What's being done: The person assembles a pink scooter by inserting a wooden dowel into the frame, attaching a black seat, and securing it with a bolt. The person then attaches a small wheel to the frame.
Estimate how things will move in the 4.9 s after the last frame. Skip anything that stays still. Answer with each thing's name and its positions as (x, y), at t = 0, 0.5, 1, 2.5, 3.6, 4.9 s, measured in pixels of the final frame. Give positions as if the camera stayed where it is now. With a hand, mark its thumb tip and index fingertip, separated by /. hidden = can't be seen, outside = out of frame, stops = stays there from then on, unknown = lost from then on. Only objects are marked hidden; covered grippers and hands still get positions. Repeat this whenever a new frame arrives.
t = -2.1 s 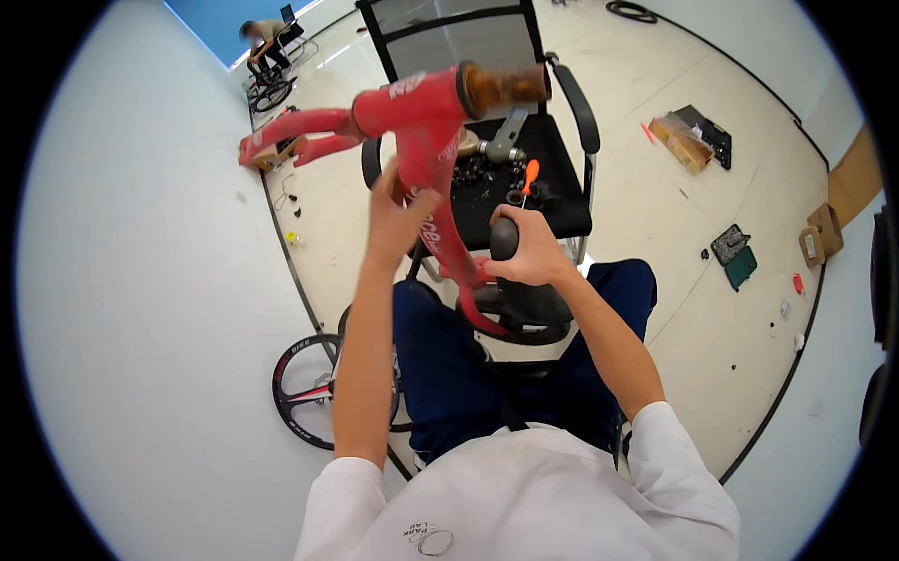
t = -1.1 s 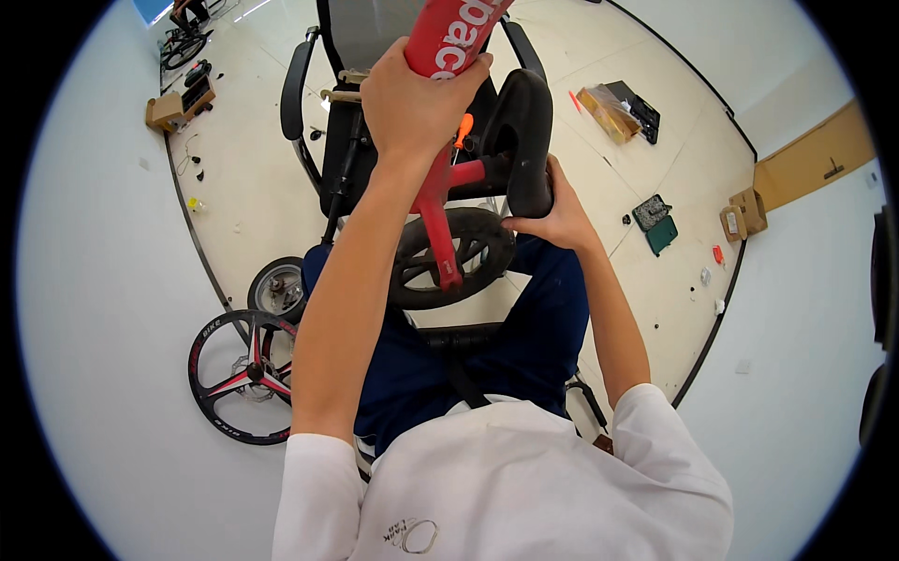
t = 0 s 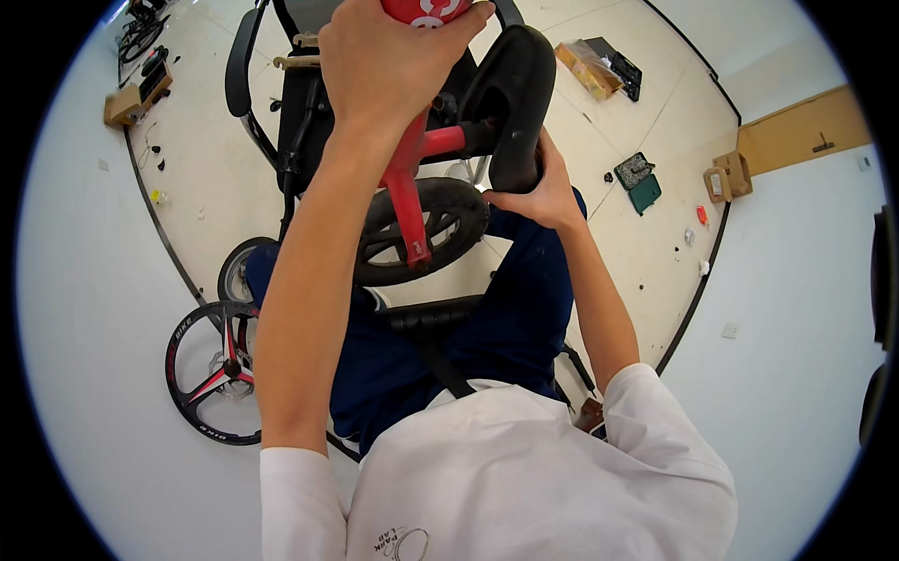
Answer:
pink balance bike frame with black seat and wheel: (413, 67) (287, 68) (192, 223) (233, 214) (261, 191) (269, 198)
black stem clamp: hidden hidden (448, 109) (448, 109) (448, 109) (447, 72)
left hand: (489, 9)/outside (350, 58)/(325, 53) (155, 322)/(157, 218) (208, 225)/(222, 197) (250, 195)/(260, 189) (258, 204)/(269, 195)
right hand: (489, 196)/(511, 119) (469, 218)/(522, 137) (432, 348)/(439, 364) (387, 336)/(389, 312) (433, 89)/(447, 81) (465, 88)/(480, 91)

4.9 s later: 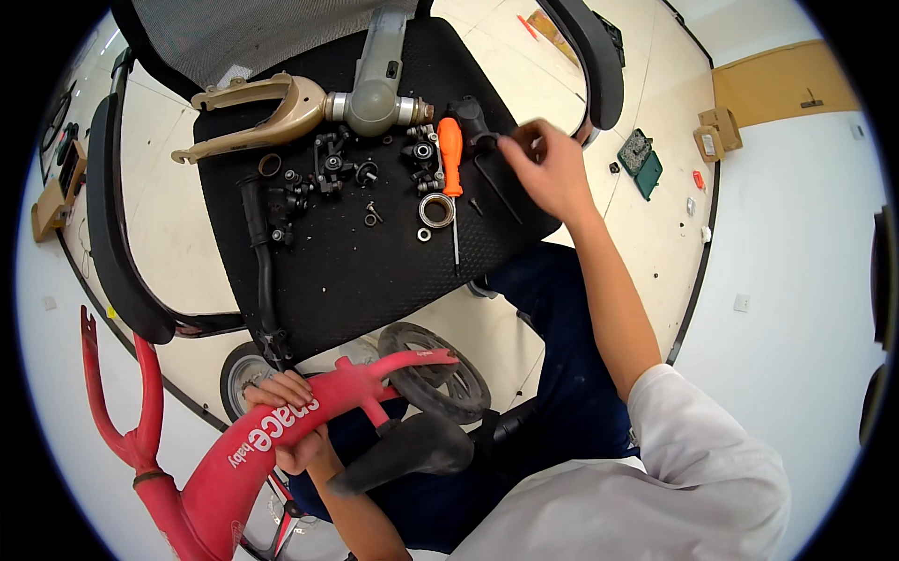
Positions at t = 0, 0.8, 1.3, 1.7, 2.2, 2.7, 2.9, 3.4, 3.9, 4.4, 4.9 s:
pink balance bike frame with black seat and wheel: (285, 418) (272, 448) (264, 460) (254, 460) (258, 458) (259, 440) (264, 465) outside (716, 327) (723, 316) (716, 355)
thin black hex key: (497, 189) (431, 356) (394, 449) (390, 459) (396, 447) hidden hidden hidden hidden hidden hidden
left hand: (285, 446)/(278, 403) (266, 508)/(255, 438) (260, 530)/(244, 460) (245, 525)/(237, 457) (244, 507)/(238, 455) (234, 487)/(232, 438) (249, 505)/(233, 446) outside/(447, 547) (781, 367)/(789, 288) (813, 315)/(816, 263) (780, 334)/(780, 299)
right hand: (501, 145)/(517, 140) (426, 403)/(426, 403) (404, 450)/(394, 442) (411, 450)/(392, 450) (414, 446)/(402, 436) (440, 284)/(430, 245) (617, 289)/(615, 264) (679, 369)/(674, 369) (606, 464)/(596, 467) (563, 502)/(554, 502) (552, 486)/(544, 485)

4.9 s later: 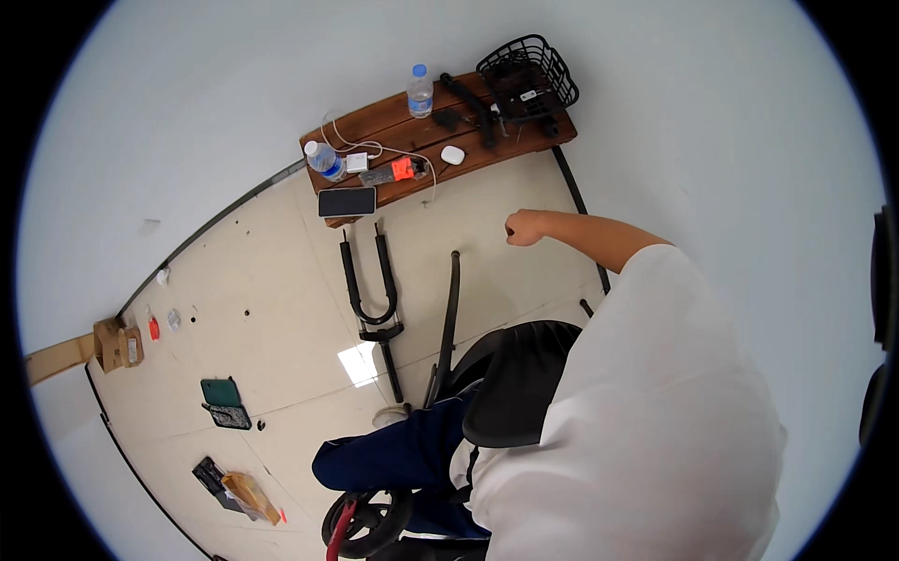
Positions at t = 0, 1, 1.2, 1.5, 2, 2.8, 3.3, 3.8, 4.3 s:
pink balance bike frame with black seat and wheel: (337, 540) (339, 518) (344, 508) (351, 509) (377, 554) outside outside stops
dark metal hex key: (427, 144) (422, 146) (421, 146) (419, 146) (366, 91) outside outside outside (275, 436)
left hand: (280, 560)/(266, 555) (245, 524)/(237, 519) (243, 518)/(237, 515) (247, 519)/(241, 516) outside outside outside outside outside
right hand: (510, 241)/(515, 238) (429, 160)/(431, 150) (433, 154)/(429, 144) (431, 156)/(427, 149) (375, 96)/(382, 91) outside outside outside (278, 427)/(276, 421)

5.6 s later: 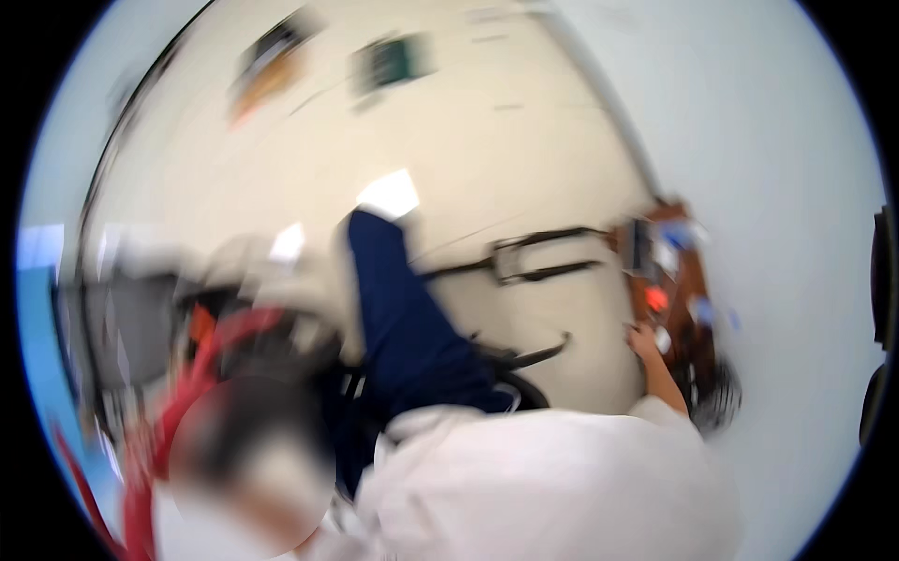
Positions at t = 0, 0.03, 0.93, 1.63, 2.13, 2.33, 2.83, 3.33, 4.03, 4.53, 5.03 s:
pink balance bike frame with black seat and wheel: (157, 442) (156, 435) (287, 305) (319, 292) (313, 292) (321, 295) (293, 307) (227, 396) (258, 427) (253, 421) (240, 414)
thin black hex key: hidden hidden hidden hidden hidden hidden hidden hidden (222, 328) (225, 329) (249, 347)
left hand: (139, 345)/(142, 319) (146, 337)/(149, 313) (328, 201)/(327, 188) (330, 195)/(327, 184) (342, 182)/(338, 172) (348, 175)/(343, 165) (262, 210)/(256, 201) (231, 388)/(224, 380) (264, 415)/(252, 412) (255, 410)/(249, 406) (244, 407)/(241, 403)
right hand: (634, 343)/(635, 340) (629, 340)/(630, 337) (688, 340)/(693, 339) (665, 317)/(667, 317) (627, 316)/(639, 311) (548, 334)/(553, 331) (590, 312)/(588, 310) (507, 198)/(504, 196) (241, 330)/(238, 325) (235, 322)/(230, 319) (255, 344)/(261, 346)

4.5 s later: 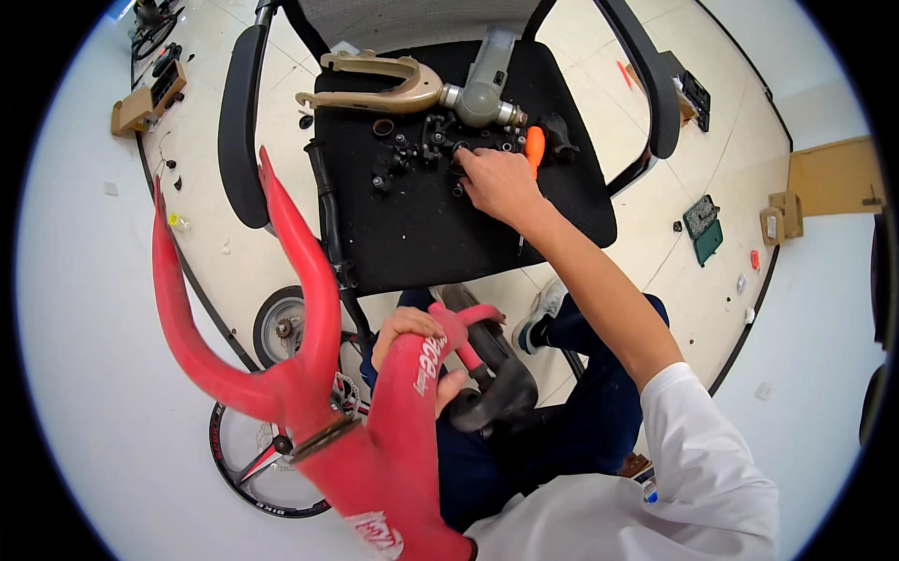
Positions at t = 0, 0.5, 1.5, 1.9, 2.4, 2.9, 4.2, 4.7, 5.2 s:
pink balance bike frame with black seat and wheel: (419, 365) (409, 348) (385, 349) (424, 344) (534, 334) (557, 301) (542, 287) (531, 286) (478, 307)
thin black hex key: (458, 165) (525, 278) (558, 240) (497, 220) hidden hidden hidden hidden hidden
long black hex key: hidden hidden hidden hidden (348, 367) (348, 367) (372, 337) (375, 344) (360, 356)
left hand: (468, 374)/(432, 334) (467, 359)/(430, 321) (402, 367)/(391, 324) (473, 359)/(443, 315) (575, 327)/(539, 299) (575, 315)/(538, 289) (381, 345)/(373, 343) (378, 354)/(372, 355) (354, 394)/(350, 394)
right hand: (471, 178)/(472, 166) (525, 279)/(514, 281) (548, 248)/(544, 250) (493, 227)/(479, 230) (597, 225)/(588, 208) (677, 298)/(658, 253) (635, 233)/(623, 200) (614, 219)/(601, 193) (557, 216)/(544, 223)

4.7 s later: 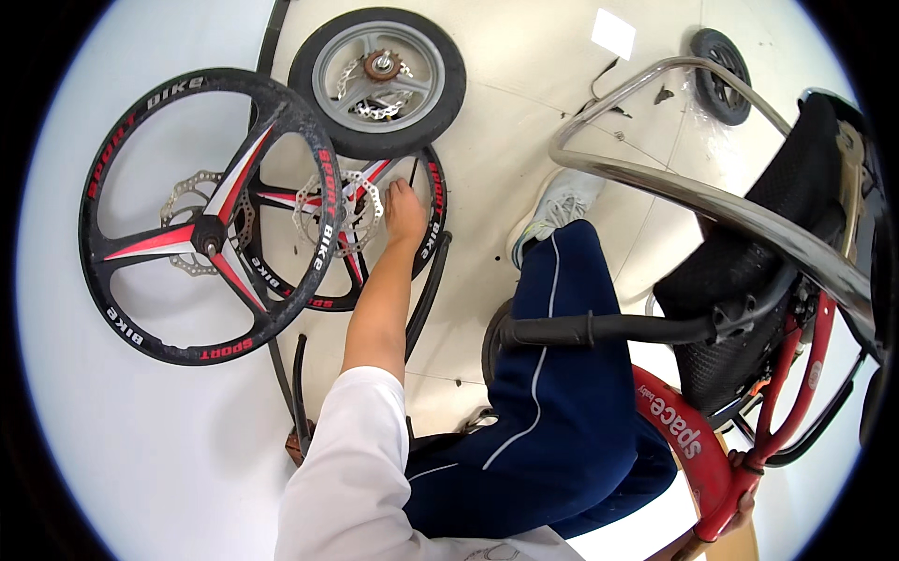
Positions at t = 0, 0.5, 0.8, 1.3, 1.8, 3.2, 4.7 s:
pink balance bike frame with black seat and wheel: (671, 421) (680, 442) (701, 471) (688, 507) (688, 507) (680, 483) (665, 509)
long black hex key: (413, 173) (467, 251) (600, 461) (759, 471) (735, 490) (648, 407) (659, 433)
left hand: (413, 194)/(406, 187) (375, 251)/(368, 241) outside/(671, 554) (757, 526)/(751, 533) (725, 547)/(738, 534) (655, 502)/(703, 477) (611, 529)/(655, 508)
right hand: (748, 493)/(750, 448) (744, 444)/(738, 433) (759, 423)/(748, 413) (744, 467)/(751, 446) (717, 541)/(710, 538) (664, 464)/(655, 452) (666, 466)/(659, 460)

